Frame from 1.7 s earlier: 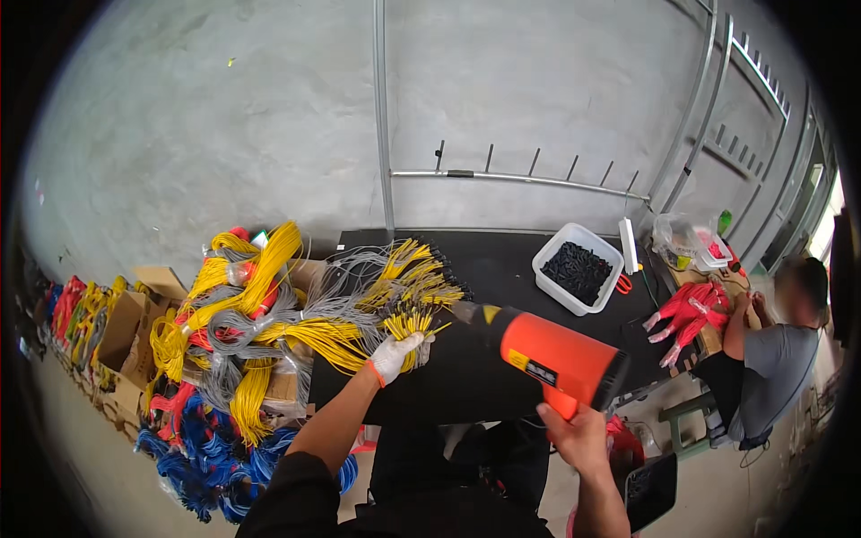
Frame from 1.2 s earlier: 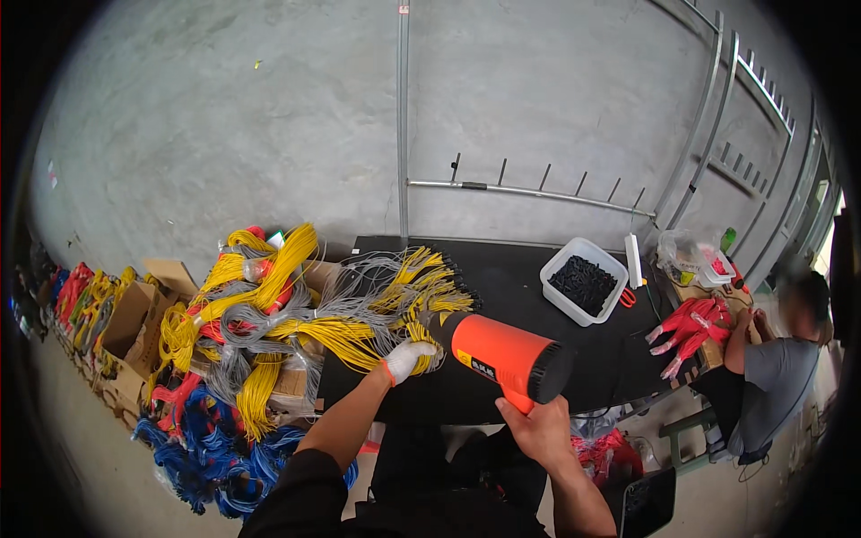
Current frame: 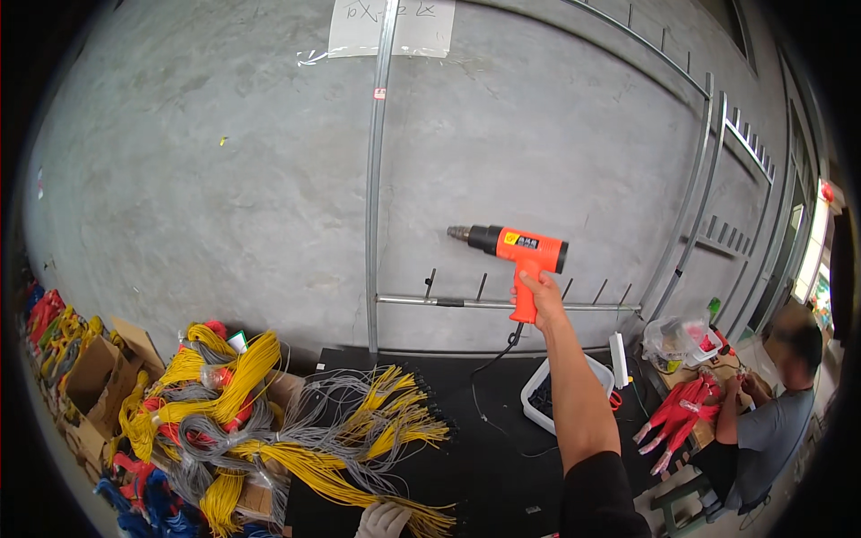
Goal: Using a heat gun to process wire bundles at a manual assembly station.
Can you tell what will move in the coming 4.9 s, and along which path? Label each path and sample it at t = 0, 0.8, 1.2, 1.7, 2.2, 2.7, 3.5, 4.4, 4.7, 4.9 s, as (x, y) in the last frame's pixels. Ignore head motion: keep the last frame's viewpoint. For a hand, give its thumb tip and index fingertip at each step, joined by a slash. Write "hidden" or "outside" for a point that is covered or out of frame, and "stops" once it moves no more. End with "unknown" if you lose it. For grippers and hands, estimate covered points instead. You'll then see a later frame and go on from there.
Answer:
orange heat gun: (525, 250) (511, 270) (535, 264) (505, 266) (484, 281) (494, 286) stops
yellow and grey wire bundle: (316, 461) (318, 460) (316, 457) (308, 464) (304, 465) (322, 463) (327, 443) (321, 448) (290, 455) (257, 449)
left hand: outside/(410, 512) outside/(408, 512) (419, 537)/(409, 509) (421, 533)/(409, 505) outside/(405, 512) (415, 537)/(409, 510) (293, 448)/(286, 413) (280, 458)/(281, 447) (246, 446)/(254, 427) (219, 433)/(234, 411)
right hand: (521, 270)/(521, 271) (506, 287)/(513, 292) (498, 300)/(501, 295) (504, 289)/(511, 284) (488, 314)/(502, 305) (497, 370)/(505, 358) (530, 522)/(525, 519) (340, 458)/(340, 441) (248, 412)/(247, 446) (240, 447)/(231, 449)

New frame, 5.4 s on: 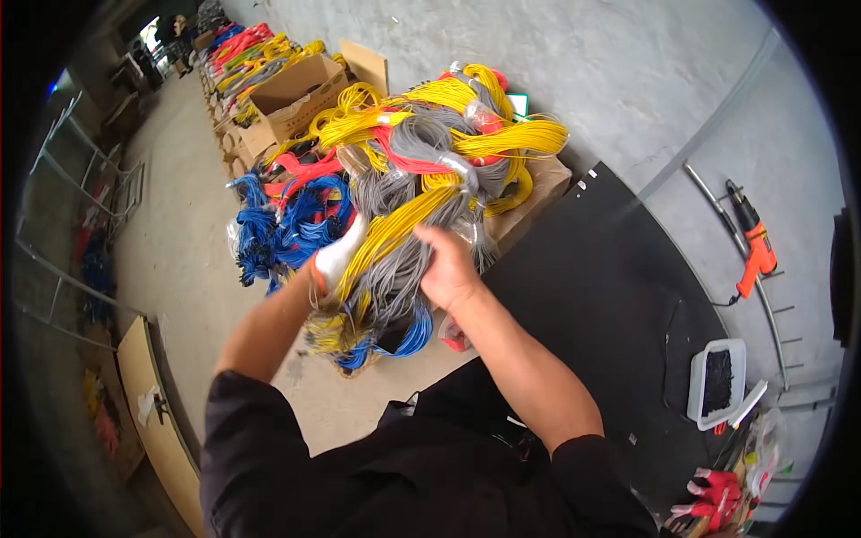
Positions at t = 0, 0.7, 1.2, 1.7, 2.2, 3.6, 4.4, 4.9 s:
yellow and grey wire bundle: (393, 245) (401, 264) (392, 252) (406, 256) (417, 248) (398, 280) (392, 308) (399, 310)
left hand: (371, 218)/(404, 227) (381, 291)/(401, 285) (363, 261)/(378, 263) (363, 258)/(379, 260) (391, 252)/(415, 259) (362, 302)/(374, 294) (386, 310)/(415, 306) (385, 328)/(420, 323)
right hand: (420, 226)/(409, 212) (438, 317)/(449, 296) (418, 317)/(434, 289) (461, 217)/(444, 217) (381, 294)/(414, 267) (387, 288)/(379, 276) (404, 432)/(406, 418) (493, 296)/(464, 293)

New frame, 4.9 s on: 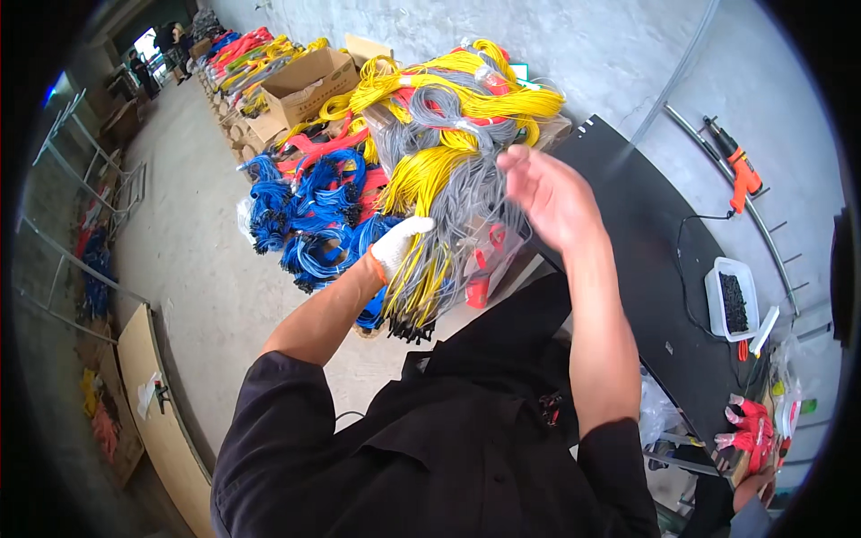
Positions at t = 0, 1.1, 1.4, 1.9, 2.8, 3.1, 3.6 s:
yellow and grey wire bundle: (441, 208) (503, 184) (549, 212) (544, 196) (492, 155) (477, 141) (465, 154)
left hand: (430, 222)/(460, 226) (502, 201)/(508, 196) (559, 251)/(563, 247) (539, 218)/(541, 213) (504, 98)/(510, 92) (484, 85)/(468, 77) (437, 162)/(428, 161)
right hand: (537, 150)/(512, 153) (509, 177)/(503, 170) (581, 259)/(580, 260) (543, 221)/(540, 214) (479, 207)/(477, 194) (472, 184)/(474, 177) (458, 185)/(455, 181)

